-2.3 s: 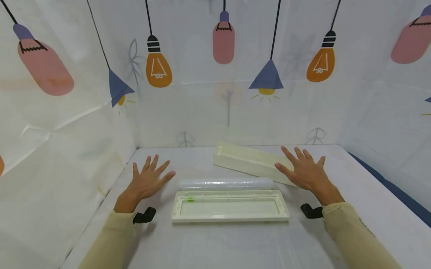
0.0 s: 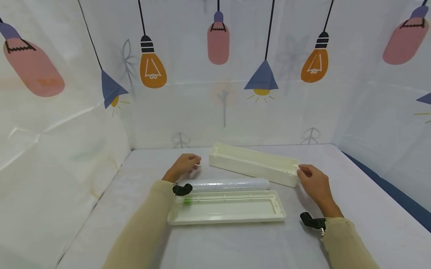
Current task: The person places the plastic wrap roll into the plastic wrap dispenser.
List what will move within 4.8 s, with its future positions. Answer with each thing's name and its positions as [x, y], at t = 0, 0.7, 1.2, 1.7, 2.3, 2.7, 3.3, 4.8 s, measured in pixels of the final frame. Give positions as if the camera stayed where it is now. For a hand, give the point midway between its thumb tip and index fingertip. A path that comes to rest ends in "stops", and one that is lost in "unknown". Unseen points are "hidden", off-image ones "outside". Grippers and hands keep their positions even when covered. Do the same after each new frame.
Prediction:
cream plastic dispenser box: [253, 164] [253, 164] [253, 163] [253, 163] [254, 163] [253, 163] [252, 161] [239, 160]
left hand: [200, 160] [208, 155] [210, 156] [211, 156] [211, 156] [211, 156] [210, 155] [195, 155]
right hand: [303, 169] [301, 168] [301, 168] [300, 168] [300, 169] [300, 169] [301, 167] [284, 163]

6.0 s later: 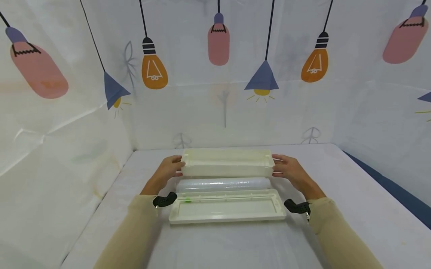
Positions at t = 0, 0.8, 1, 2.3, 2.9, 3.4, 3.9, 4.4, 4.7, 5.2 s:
left hand: [184, 160] [178, 166] [177, 167] [172, 177] [175, 185] [176, 188] [176, 190] [176, 188] [176, 185] [178, 183]
right hand: [275, 162] [269, 163] [268, 164] [275, 172] [273, 179] [270, 185] [269, 188] [270, 187] [270, 184] [272, 181]

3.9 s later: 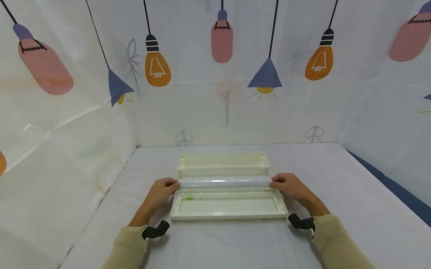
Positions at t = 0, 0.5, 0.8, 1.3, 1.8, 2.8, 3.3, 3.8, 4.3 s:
plastic wrap roll: [224, 182] [224, 181] [225, 180] [226, 177] [227, 175] [227, 170] [226, 168] [225, 160] [225, 158]
left hand: [178, 186] [178, 185] [178, 181] [180, 180] [181, 180] [181, 175] [179, 172] [178, 161] [182, 159]
right hand: [271, 186] [271, 185] [271, 182] [273, 179] [275, 176] [275, 170] [274, 168] [271, 160] [273, 154]

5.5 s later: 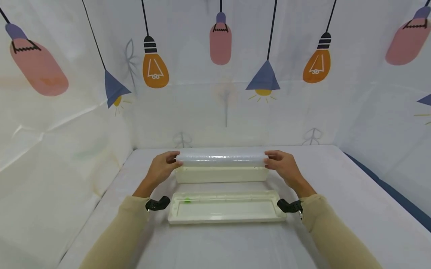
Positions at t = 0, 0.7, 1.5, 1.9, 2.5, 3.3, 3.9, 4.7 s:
left hand: [179, 158] [179, 161] [178, 161] [178, 162] [179, 162] [182, 165] [180, 166] [169, 176]
right hand: [266, 157] [265, 158] [265, 159] [264, 159] [263, 156] [263, 158] [266, 157] [278, 166]

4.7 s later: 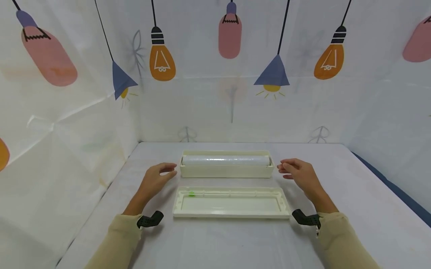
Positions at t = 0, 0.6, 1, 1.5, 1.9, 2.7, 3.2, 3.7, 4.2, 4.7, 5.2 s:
cream plastic dispenser lid: [231, 203] [231, 203] [231, 203] [231, 202] [232, 203] [229, 195] [228, 193] [226, 188] [227, 183] [227, 180] [227, 177]
left hand: [174, 170] [179, 182] [182, 188] [182, 190] [181, 189] [179, 181] [176, 178] [173, 174] stops
right hand: [284, 164] [284, 177] [283, 184] [280, 194] [280, 195] [279, 182] [279, 183] [279, 180] [281, 176] [281, 174] [283, 172]

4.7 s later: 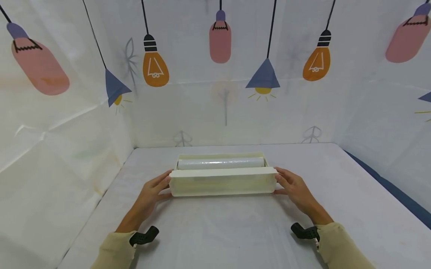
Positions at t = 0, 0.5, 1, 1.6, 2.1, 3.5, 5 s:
cream plastic dispenser lid: [223, 182] [223, 178] [224, 176] [226, 169] [225, 160] [224, 158] [222, 157]
left hand: [171, 175] [170, 175] [171, 173] [172, 165] [171, 158] [178, 159] [177, 167]
right hand: [275, 173] [277, 171] [279, 169] [282, 163] [281, 155] [273, 160] [267, 161]

